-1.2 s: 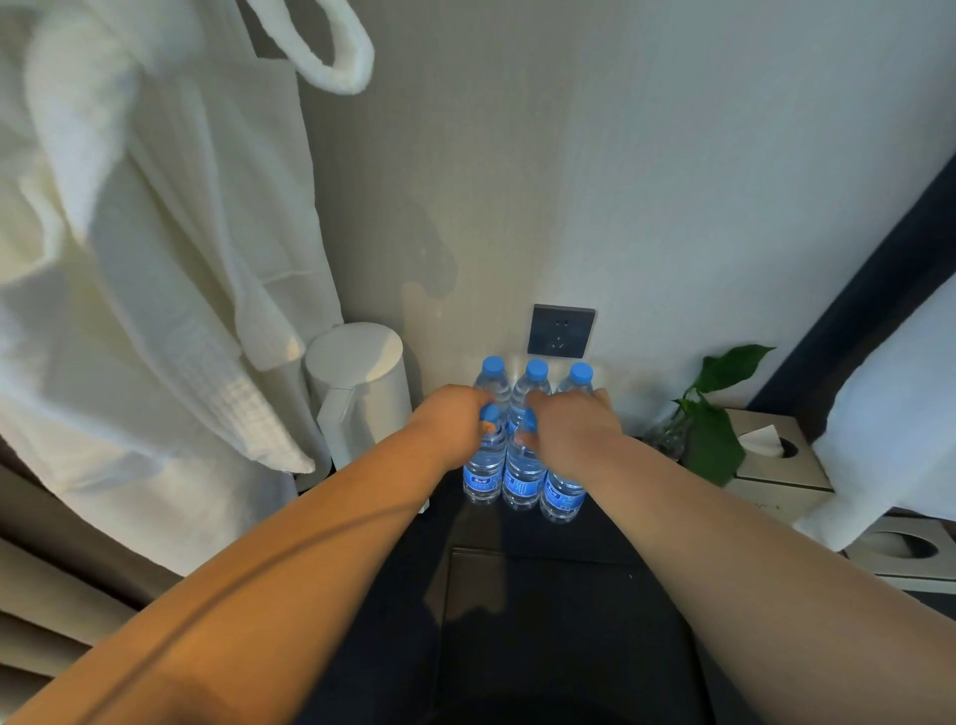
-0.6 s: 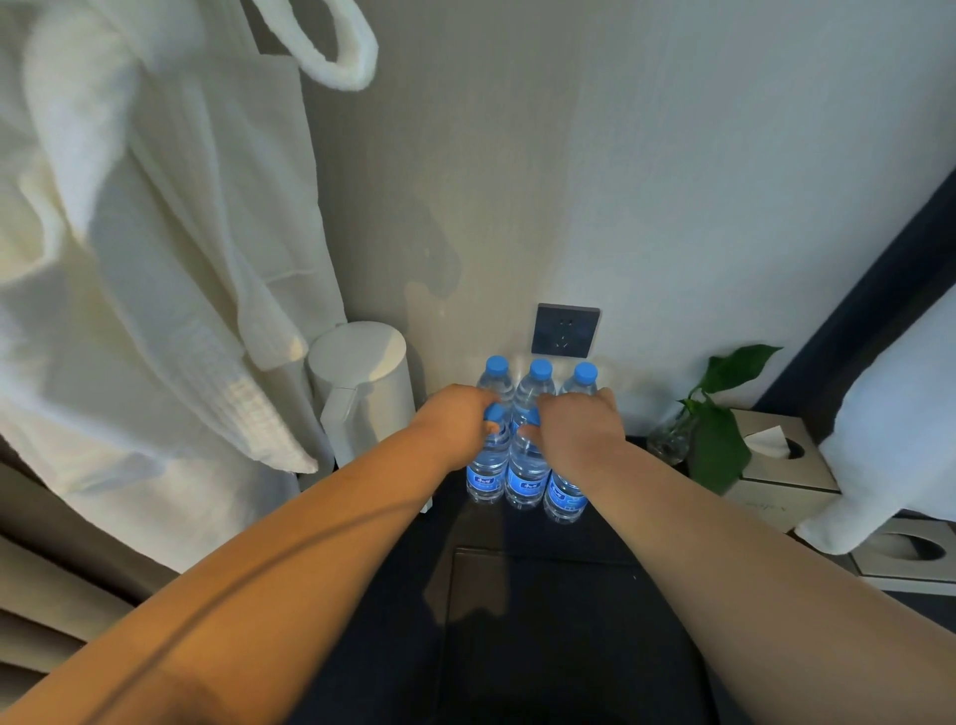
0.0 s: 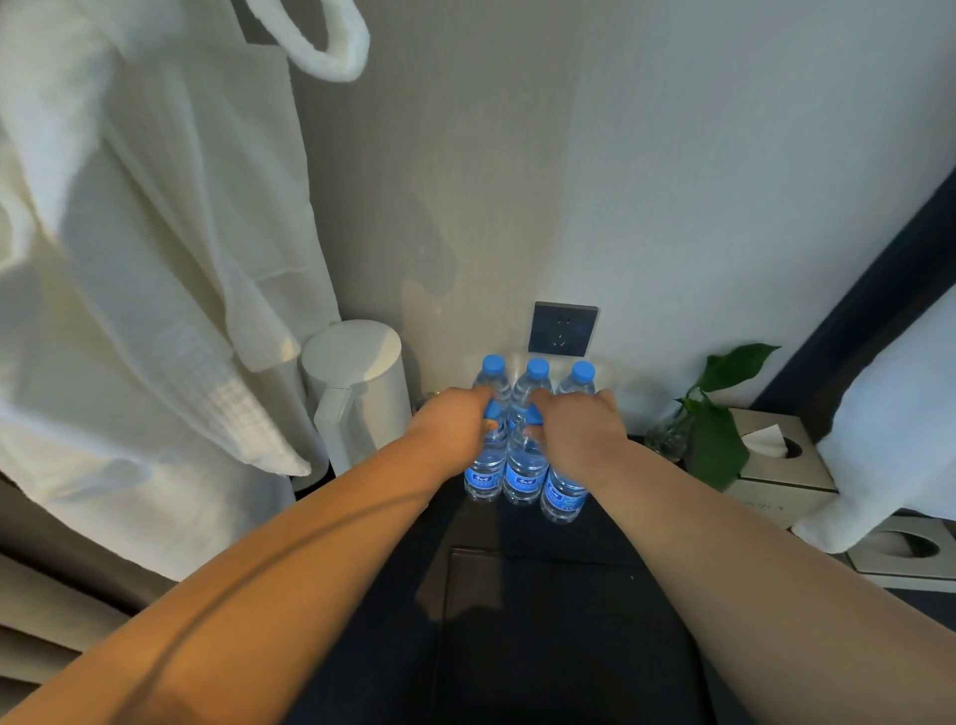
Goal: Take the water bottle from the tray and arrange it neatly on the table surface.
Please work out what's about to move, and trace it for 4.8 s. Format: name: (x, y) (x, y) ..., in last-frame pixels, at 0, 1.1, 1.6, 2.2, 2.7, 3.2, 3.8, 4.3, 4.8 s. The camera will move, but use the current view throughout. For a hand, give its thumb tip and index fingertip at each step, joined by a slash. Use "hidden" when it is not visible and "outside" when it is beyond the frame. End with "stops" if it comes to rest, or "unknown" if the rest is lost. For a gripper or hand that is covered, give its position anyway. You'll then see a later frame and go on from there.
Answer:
water bottle with blue cap: (485, 459) (485, 444) (487, 445) (488, 445) (490, 452) (497, 480) stops
water bottle with blue cap: (565, 487) (565, 487) (565, 487) (565, 487) (567, 478) (572, 476) (571, 462) stops
left hand: (489, 418)/(484, 401) (489, 404)/(488, 388) (488, 404)/(491, 387) (491, 404)/(488, 387) (502, 413)/(500, 378) (530, 426)/(539, 390) (524, 423)/(537, 393) (527, 424)/(537, 392) (517, 418)/(536, 392)
right hand: (527, 418)/(537, 404) (527, 405)/(530, 383) (533, 406)/(539, 395) (531, 412)/(541, 383) (554, 437)/(577, 418) (574, 438)/(580, 417) (579, 420)/(577, 404) (574, 416)/(578, 396) (576, 413)/(578, 388)

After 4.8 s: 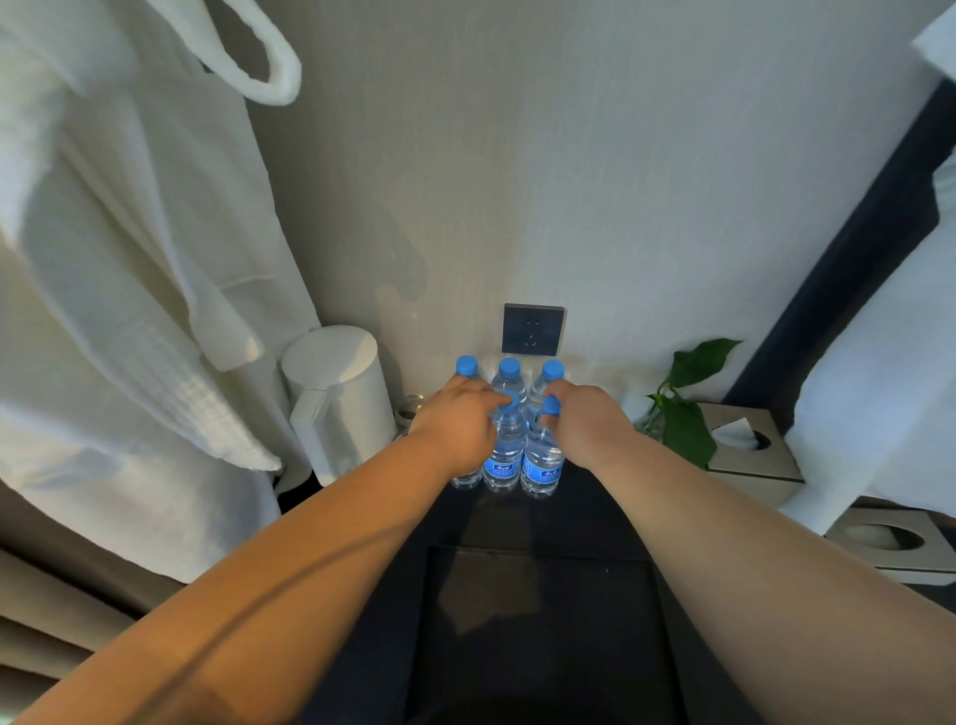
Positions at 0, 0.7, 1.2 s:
left hand: (486, 415)/(506, 390) (487, 418)/(505, 390) (500, 433)/(505, 395)

